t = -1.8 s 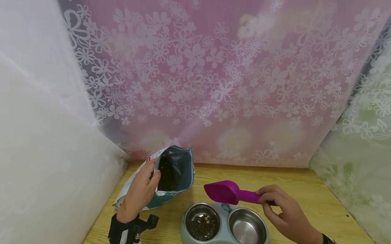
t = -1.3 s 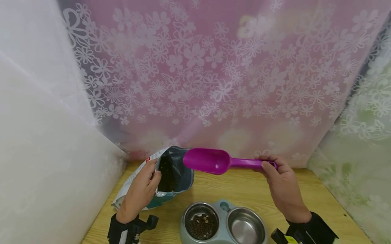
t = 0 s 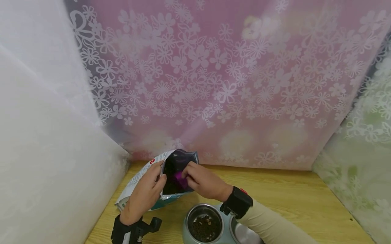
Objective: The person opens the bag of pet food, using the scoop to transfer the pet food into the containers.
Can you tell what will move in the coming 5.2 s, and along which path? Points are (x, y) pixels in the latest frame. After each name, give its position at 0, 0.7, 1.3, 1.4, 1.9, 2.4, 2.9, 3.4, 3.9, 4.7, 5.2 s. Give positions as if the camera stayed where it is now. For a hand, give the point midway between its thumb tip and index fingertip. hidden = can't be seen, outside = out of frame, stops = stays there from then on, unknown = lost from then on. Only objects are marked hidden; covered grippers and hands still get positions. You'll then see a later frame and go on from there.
magenta plastic scoop: (180, 179) (182, 178) (182, 176) (183, 175) (185, 171) (193, 167) (199, 167) (212, 171) (247, 179) (274, 209) (269, 211)
left hand: (171, 168) (171, 170) (171, 169) (171, 170) (170, 171) (171, 169) (171, 168) (169, 175) (171, 170) (169, 176) (170, 175)
right hand: (188, 177) (197, 166) (201, 162) (202, 162) (209, 157) (221, 153) (232, 153) (248, 157) (282, 164) (299, 185) (288, 201)

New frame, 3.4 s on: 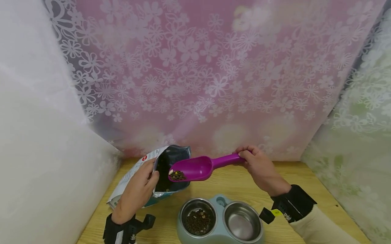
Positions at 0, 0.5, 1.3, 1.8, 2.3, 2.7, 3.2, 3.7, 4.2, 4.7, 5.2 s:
magenta plastic scoop: (205, 167) (239, 174) (266, 200) (261, 204) (222, 184) (192, 169) (176, 170) (174, 176) (171, 179) (175, 178) (174, 176)
left hand: (161, 173) (163, 168) (161, 174) (162, 172) (165, 166) (164, 167) (164, 166) (165, 167) (162, 172) (162, 172) (164, 168)
right hand: (240, 152) (273, 157) (289, 176) (279, 194) unknown

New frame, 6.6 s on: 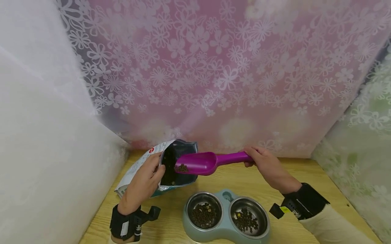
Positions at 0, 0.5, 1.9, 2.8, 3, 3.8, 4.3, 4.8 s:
magenta plastic scoop: (210, 163) (267, 186) (263, 175) (249, 180) (248, 176) (243, 181) (241, 186) (241, 189)
right hand: (246, 153) (297, 165) (292, 167) (265, 177) (263, 176) (256, 185) (255, 201) (248, 206)

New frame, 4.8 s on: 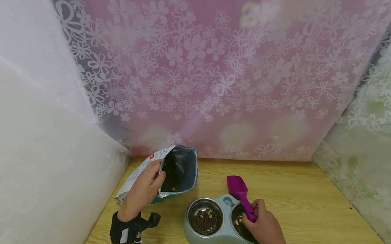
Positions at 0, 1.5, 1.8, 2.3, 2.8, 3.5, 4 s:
magenta plastic scoop: (241, 193) (222, 186) stops
left hand: (170, 169) (165, 177) (165, 186) (160, 186) (154, 186) (156, 180) (153, 182)
right hand: (249, 210) (173, 193) (171, 188) (165, 182) (163, 178) stops

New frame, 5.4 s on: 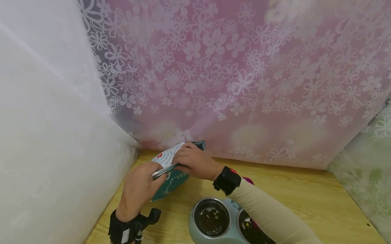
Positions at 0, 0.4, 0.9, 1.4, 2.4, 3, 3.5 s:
left hand: (167, 173) (161, 172) (160, 171) (159, 171) (158, 171) (159, 172) (157, 175)
right hand: (177, 168) (177, 162) (178, 160) (181, 157) (187, 151) (193, 149) (197, 147)

